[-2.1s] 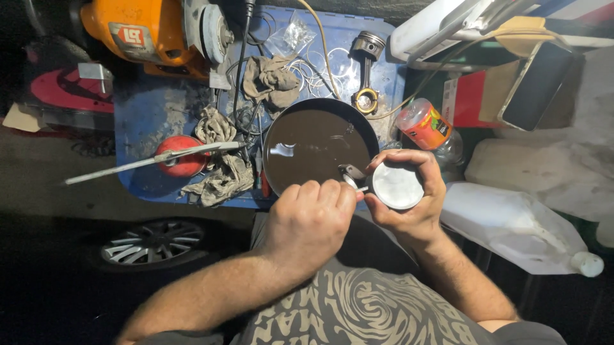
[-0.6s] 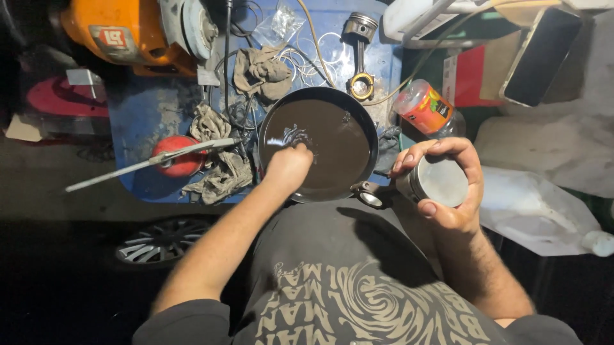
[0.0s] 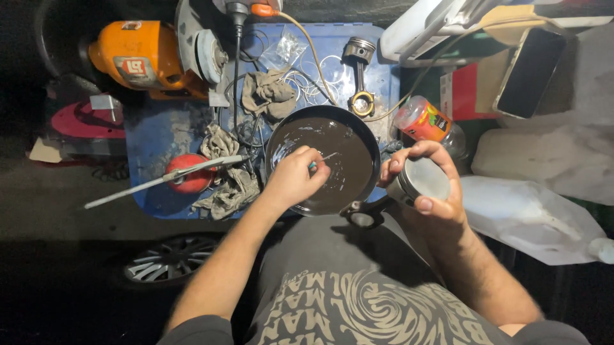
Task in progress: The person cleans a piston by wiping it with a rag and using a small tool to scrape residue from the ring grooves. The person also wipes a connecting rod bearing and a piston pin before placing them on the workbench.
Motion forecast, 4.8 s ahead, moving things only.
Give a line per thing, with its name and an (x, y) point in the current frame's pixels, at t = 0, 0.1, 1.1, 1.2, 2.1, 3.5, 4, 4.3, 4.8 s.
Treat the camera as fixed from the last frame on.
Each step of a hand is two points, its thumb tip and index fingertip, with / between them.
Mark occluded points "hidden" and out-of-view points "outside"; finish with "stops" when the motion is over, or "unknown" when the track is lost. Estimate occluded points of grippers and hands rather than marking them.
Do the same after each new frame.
silver piston with connecting rod: (414, 185) (408, 178) (362, 182) (361, 182) (357, 180) (367, 197) (366, 194) (370, 190) (380, 185)
small teal screwdriver with red cap: (316, 164) (320, 170) (309, 198) (327, 186) (323, 182) (317, 196) (336, 197) (335, 195) (327, 214)
left hand: (322, 170)/(319, 168) (338, 179)/(336, 176) (313, 207)/(318, 195) (314, 196)/(327, 184) (337, 181)/(335, 178) (346, 207)/(332, 194) (359, 204)/(326, 190) (358, 199)/(327, 190) (328, 182)/(340, 178)
right hand: (421, 207)/(414, 151) (429, 191)/(406, 142) (390, 183)/(355, 157) (386, 183)/(354, 157) (383, 179)/(354, 158) (388, 219)/(352, 177) (370, 219)/(355, 173) (373, 215)/(360, 170) (380, 207)/(368, 161)

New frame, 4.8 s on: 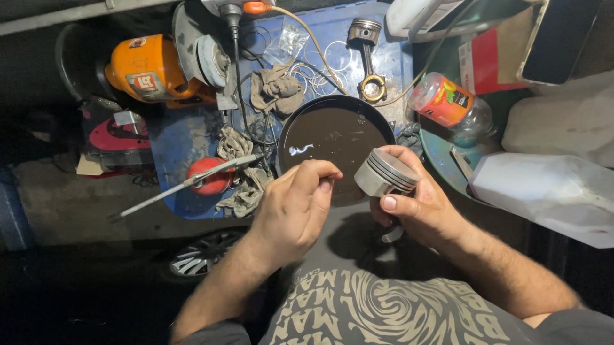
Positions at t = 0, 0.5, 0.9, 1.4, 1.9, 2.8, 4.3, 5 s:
silver piston with connecting rod: (386, 178) (385, 179) (385, 177) (379, 169) (380, 170) (380, 166) (382, 181) (382, 187)
small teal screwdriver with red cap: (328, 214) (325, 229) (324, 238) (318, 187) (332, 201) (337, 187) (319, 189) (334, 201)
left hand: (326, 181)/(339, 176) (322, 178)/(336, 185) (323, 183)/(332, 194) (328, 218)/(323, 192) (341, 212)/(335, 197) (347, 187)/(337, 182) (337, 188)/(332, 184) (349, 201)/(342, 195)
right hand: (386, 203)/(373, 153) (389, 201)/(375, 153) (386, 201)/(372, 154) (370, 191)/(371, 149) (367, 187)/(373, 146) (369, 187)/(375, 144) (401, 184)/(367, 155) (412, 194)/(363, 162)

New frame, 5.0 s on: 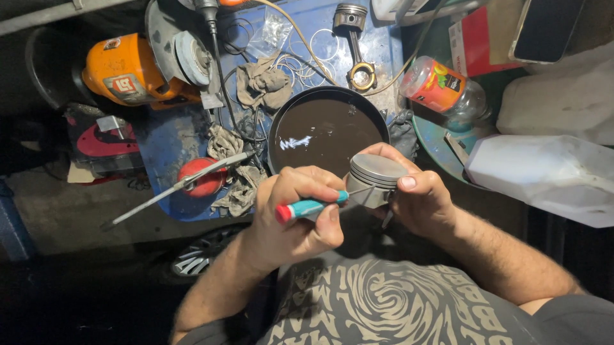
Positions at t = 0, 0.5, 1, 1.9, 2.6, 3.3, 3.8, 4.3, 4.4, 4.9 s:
silver piston with connecting rod: (375, 182) (376, 185) (385, 189) (382, 186) (378, 185) (388, 192) (395, 200) (385, 182) (384, 182) (388, 180)
small teal screwdriver with red cap: (324, 202) (335, 209) (327, 198) (312, 209) (325, 215) (355, 255) (359, 272) (339, 240) (338, 238) (337, 232)
left hand: (339, 202)/(332, 196) (353, 210)/(347, 203) (341, 198)/(334, 191) (330, 211)/(320, 205) (342, 216)/(334, 208) (369, 257)/(360, 244) (372, 271)/(363, 262) (355, 239)/(347, 232) (356, 239)/(349, 230) (356, 236)/(352, 227)
right hand: (405, 188)/(355, 156) (386, 199)/(354, 164) (388, 204)/(360, 172) (411, 190)/(348, 170) (395, 203)/(354, 158) (393, 215)/(365, 170) (390, 224)/(373, 176) (387, 208)/(368, 161) (387, 208)/(364, 162) (390, 207)/(360, 160)

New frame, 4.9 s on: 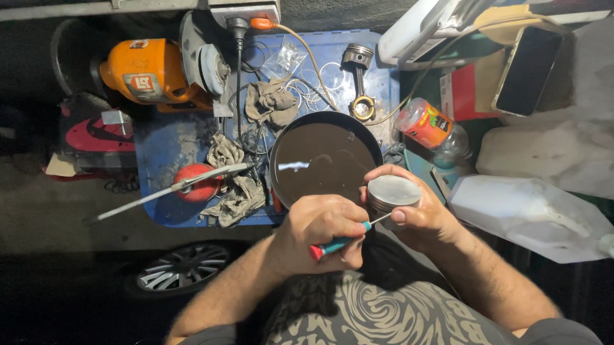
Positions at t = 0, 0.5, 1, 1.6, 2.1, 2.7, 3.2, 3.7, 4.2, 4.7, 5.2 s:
silver piston with connecting rod: (391, 197) (395, 196) (394, 202) (387, 197) (394, 190) (402, 196) (403, 199) (399, 195) (386, 203) (377, 220) (375, 215)
small teal screwdriver with red cap: (350, 236) (370, 259) (338, 224) (350, 236) (340, 229) (368, 219) (364, 217) (366, 217) (359, 226) (355, 237) (349, 229)
left hand: (367, 240)/(365, 231) (389, 254)/(373, 244) (358, 227)/(355, 220) (366, 240)/(366, 226) (345, 241)/(362, 222) (358, 223)/(357, 214) (344, 219)/(350, 216) (345, 219)/(353, 213) (345, 228)/(332, 232) (356, 239)/(332, 241) (349, 232)/(330, 240)
right hand: (394, 221)/(365, 178) (385, 213)/(375, 179) (414, 219)/(373, 174) (390, 217)/(367, 176) (386, 212)/(386, 169) (384, 218)/(396, 176) (379, 218)/(397, 175) (379, 220)/(388, 172) (374, 226)/(371, 179) (361, 242)/(364, 203) (358, 229)/(386, 214)

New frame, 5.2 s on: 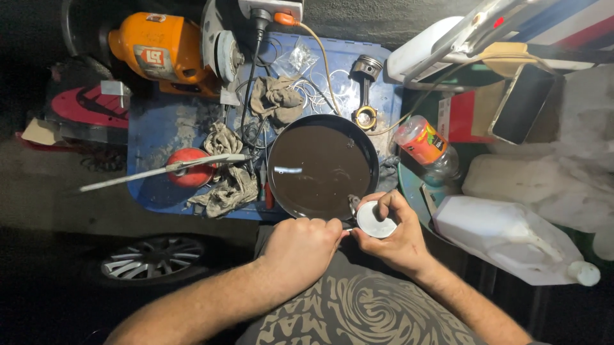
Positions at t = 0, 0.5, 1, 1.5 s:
silver piston with connecting rod: (375, 219) (390, 205) (402, 204) (384, 196)
small teal screwdriver with red cap: (345, 231) (347, 201) (350, 207) hidden
left hand: (345, 234)/(325, 240) (345, 203)/(327, 212) (372, 245)/(339, 215) (372, 241)/(353, 241)
right hand: (356, 231)/(386, 219) (364, 214)/(402, 196) (416, 215)/(413, 172) (406, 200)/(370, 172)

